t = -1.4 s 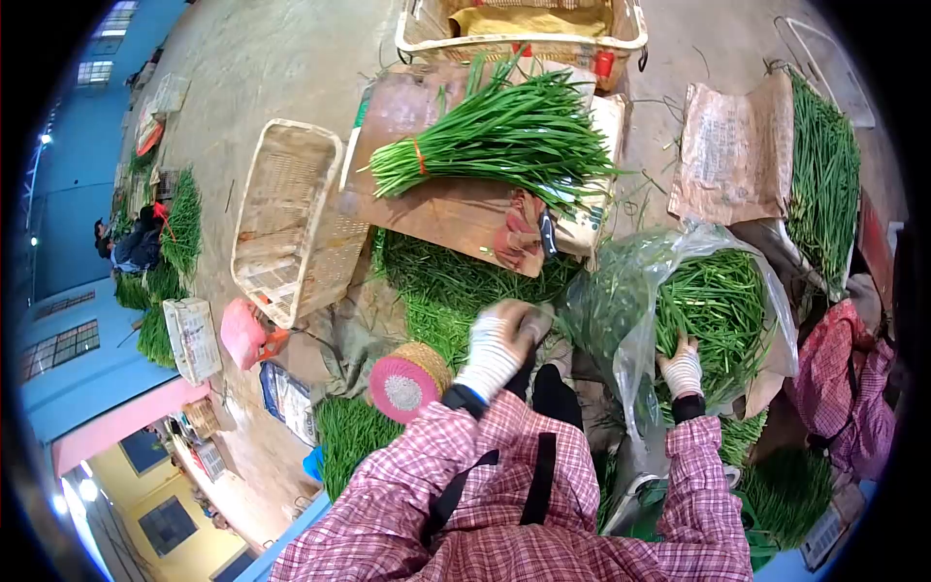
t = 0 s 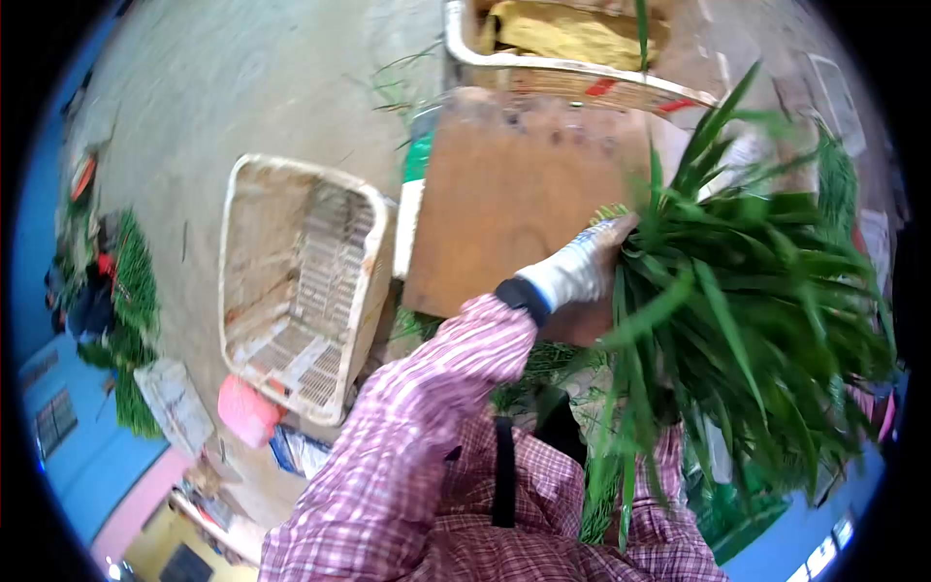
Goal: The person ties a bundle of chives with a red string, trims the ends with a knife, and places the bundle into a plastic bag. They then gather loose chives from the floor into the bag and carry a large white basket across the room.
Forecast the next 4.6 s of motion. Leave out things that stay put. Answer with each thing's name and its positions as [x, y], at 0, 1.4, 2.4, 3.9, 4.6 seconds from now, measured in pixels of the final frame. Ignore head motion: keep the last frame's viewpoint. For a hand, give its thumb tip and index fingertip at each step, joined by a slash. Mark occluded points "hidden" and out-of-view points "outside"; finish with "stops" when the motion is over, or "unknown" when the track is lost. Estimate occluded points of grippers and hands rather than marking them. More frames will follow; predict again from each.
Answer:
chive bundle tied with red string: [727, 298] [554, 238] [497, 223] [515, 222] [524, 222]
cleaver with black handle: hidden [701, 311] [601, 278] [594, 278] [651, 241]
left hand: [651, 274]/[663, 234] [564, 283]/[583, 199] [566, 263]/[581, 214] [562, 267]/[580, 219] [539, 267]/[573, 208]
right hand: [706, 352]/[718, 338] [670, 357]/[692, 339] [581, 333]/[585, 333] [572, 314]/[571, 317] [635, 335]/[665, 326]

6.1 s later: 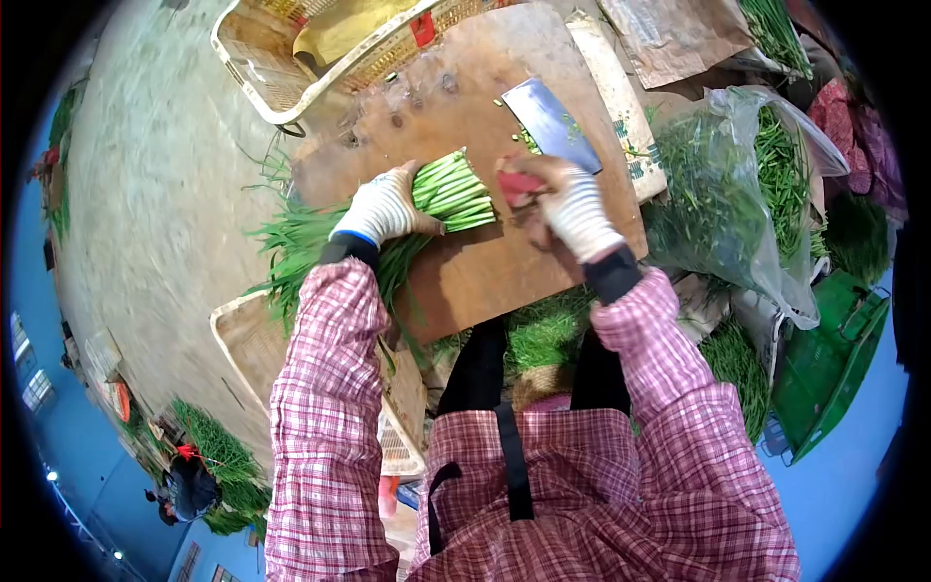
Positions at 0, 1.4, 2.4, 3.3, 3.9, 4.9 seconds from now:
chive bundle tied with red string: [371, 233] [347, 295] [364, 315] [387, 318] [353, 313] [441, 236]
red cloth rag: [524, 192] [518, 221] [498, 178] [471, 239] [528, 243] [551, 214]
left hand: [438, 229]/[422, 170] [355, 291]/[391, 233] [343, 289]/[381, 228] [419, 273]/[423, 246] [399, 354]/[430, 255] [455, 281]/[462, 256]
right hand: [521, 181]/[509, 167] [509, 198]/[487, 174] [511, 182]/[484, 155] [469, 254]/[442, 251] [509, 216]/[489, 212] [503, 346]/[496, 301]

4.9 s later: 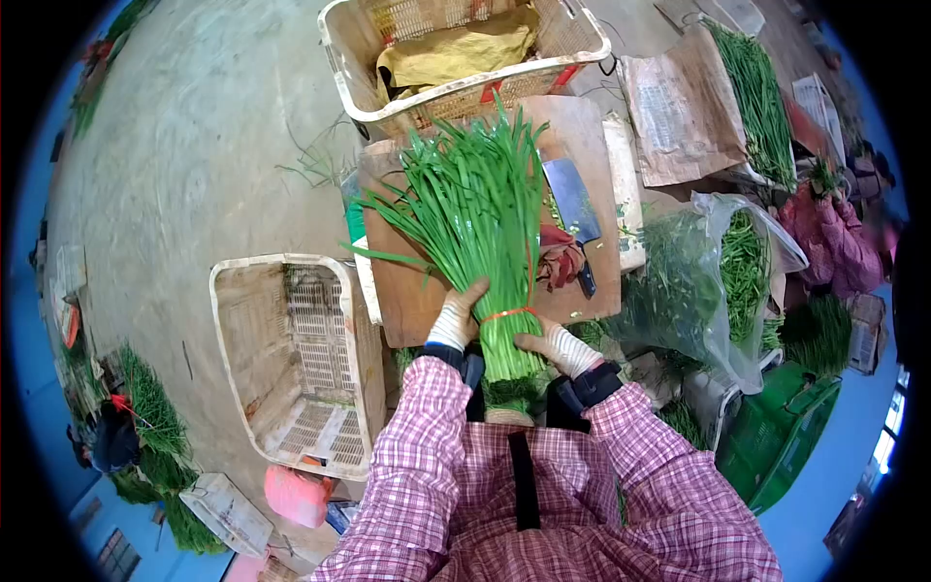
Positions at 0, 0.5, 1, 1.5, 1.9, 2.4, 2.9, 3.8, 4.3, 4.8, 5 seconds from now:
chive bundle tied with red string: [483, 247] [576, 289] [729, 395] [778, 499] [659, 577] outside [538, 571] hidden hidden hidden hidden
large heap of loose chives: [539, 335] [539, 335] [539, 335] [539, 335] [539, 335] [539, 335] [539, 335] [539, 335] [539, 335] [508, 340] [511, 354]
left hand: [485, 283]/[487, 270] [547, 342]/[548, 326] [682, 448]/[684, 402] [736, 487]/[732, 479] [650, 573]/[643, 569] [644, 525]/[638, 509] [660, 477]/[653, 469] [601, 421]/[596, 412] [480, 351]/[475, 359] [481, 313]/[481, 318] [471, 322]/[462, 306]
right hand: [515, 335]/[509, 307] [592, 363]/[584, 332] [685, 464]/[690, 417] [722, 553]/[726, 558] outside outside [545, 558]/[536, 563] [626, 461]/[621, 457] [614, 356]/[612, 357] [517, 328]/[527, 317] [536, 323]/[543, 318]

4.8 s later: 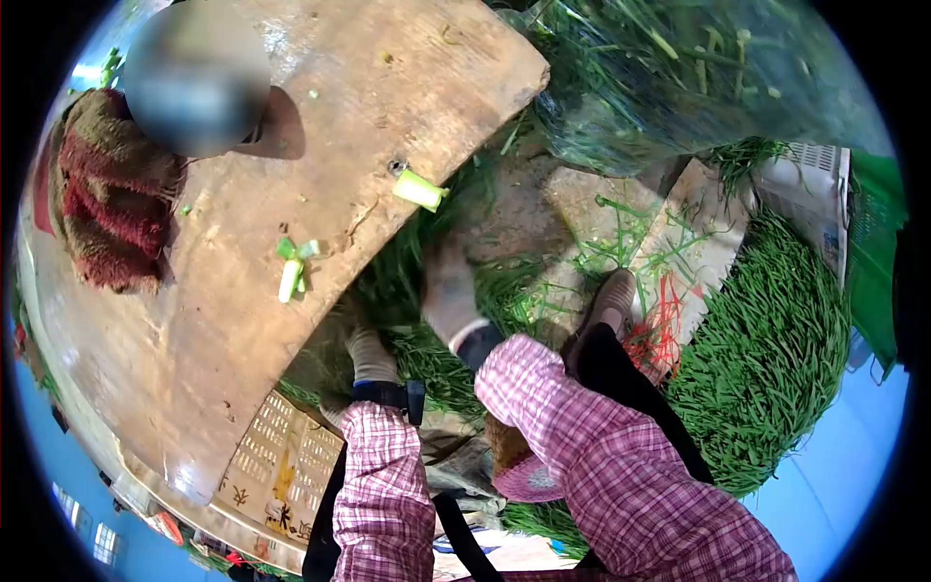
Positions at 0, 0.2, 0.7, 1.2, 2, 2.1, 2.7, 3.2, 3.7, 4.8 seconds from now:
large heap of loose chives: [429, 306] [439, 337] [435, 341] [431, 367] [463, 357] [467, 357] [674, 429] hidden hidden hidden
left hand: [346, 303]/[370, 297] [343, 328]/[320, 309] [405, 334]/[359, 319] [443, 320]/[396, 298] [450, 359]/[419, 361] [457, 366]/[438, 362] [610, 471]/[609, 392] unknown
right hand: [427, 276]/[431, 246] [433, 259]/[447, 234] [459, 292]/[466, 268] [394, 262]/[387, 243] [504, 344]/[492, 340] [508, 350]/[488, 352] [650, 465]/[601, 458] unknown

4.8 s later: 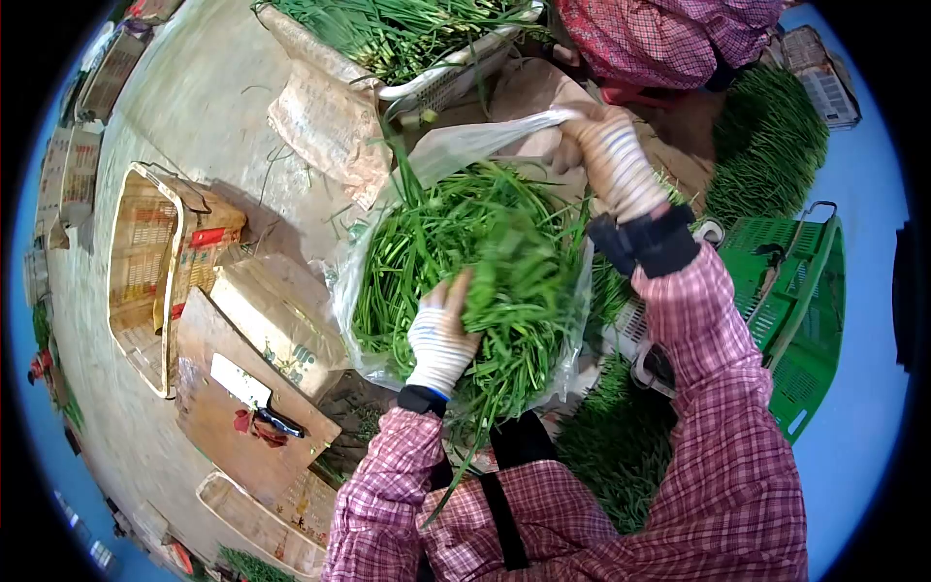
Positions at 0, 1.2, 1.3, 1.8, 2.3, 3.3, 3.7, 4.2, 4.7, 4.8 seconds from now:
clear plastic bag of chives: [468, 269] [466, 283] [466, 279] [482, 296] [475, 295] [510, 254] [482, 265] [476, 252] stops
large heap of loose chives: [487, 276] [452, 310] [452, 310] [466, 305] [430, 322] [475, 283] [433, 308] stops
small handful of chive scraps: hidden hidden hidden [402, 464] [402, 464] [402, 464] [402, 464] [402, 464] [393, 451] [379, 448]
left hand: [474, 325]/[463, 271] [391, 399]/[385, 362] [406, 415]/[406, 390] [467, 482]/[455, 482] [442, 483]/[435, 475] [462, 508]/[430, 486] outside/[350, 579] [378, 531]/[374, 529] [387, 460]/[393, 464] [382, 460]/[385, 454]
right hand: [554, 124]/[542, 126] [549, 349]/[530, 297] [524, 367]/[481, 341] [502, 356]/[472, 351] [463, 349]/[447, 312] [505, 312]/[475, 299] [458, 383]/[417, 369] [363, 490]/[364, 487] [376, 446]/[369, 441] [380, 455]/[375, 449]

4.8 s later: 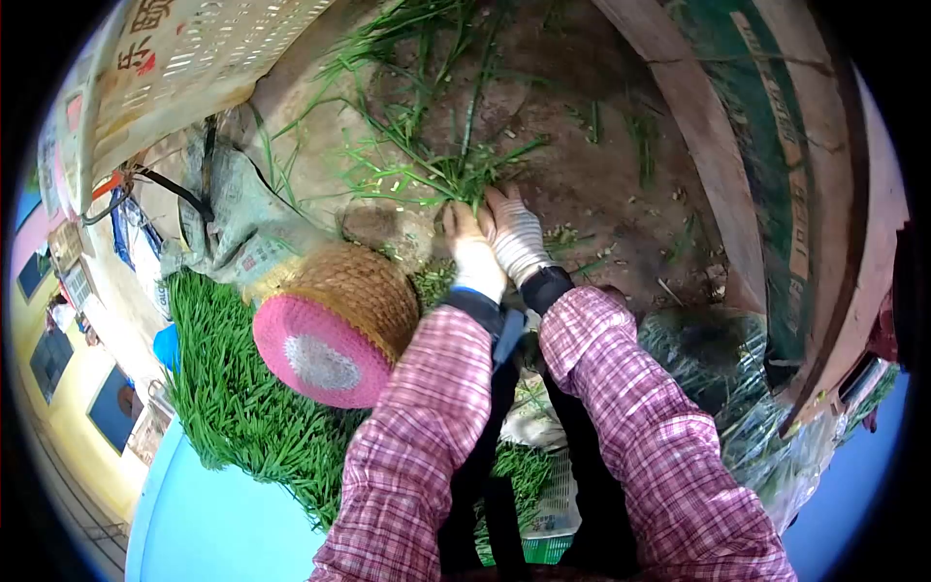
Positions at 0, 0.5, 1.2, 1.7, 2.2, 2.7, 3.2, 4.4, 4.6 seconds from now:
clear plastic bag of chives: [727, 400] [727, 400] [727, 400] [726, 436] [749, 510] [772, 539] hidden hidden hidden
small handful of chive scraps: [465, 178] [686, 506] [758, 567] [771, 564] [771, 564] hidden hidden hidden hidden
left hand: [453, 203]/[454, 196] outside/[692, 523] [775, 580]/[782, 553] [741, 575]/[777, 536] outside outside unknown
right hand: [482, 210]/[487, 188] outside/[732, 550] [749, 561]/[764, 549] [743, 543]/[762, 537] [761, 570]/[755, 564] [758, 555]/[765, 546] unknown

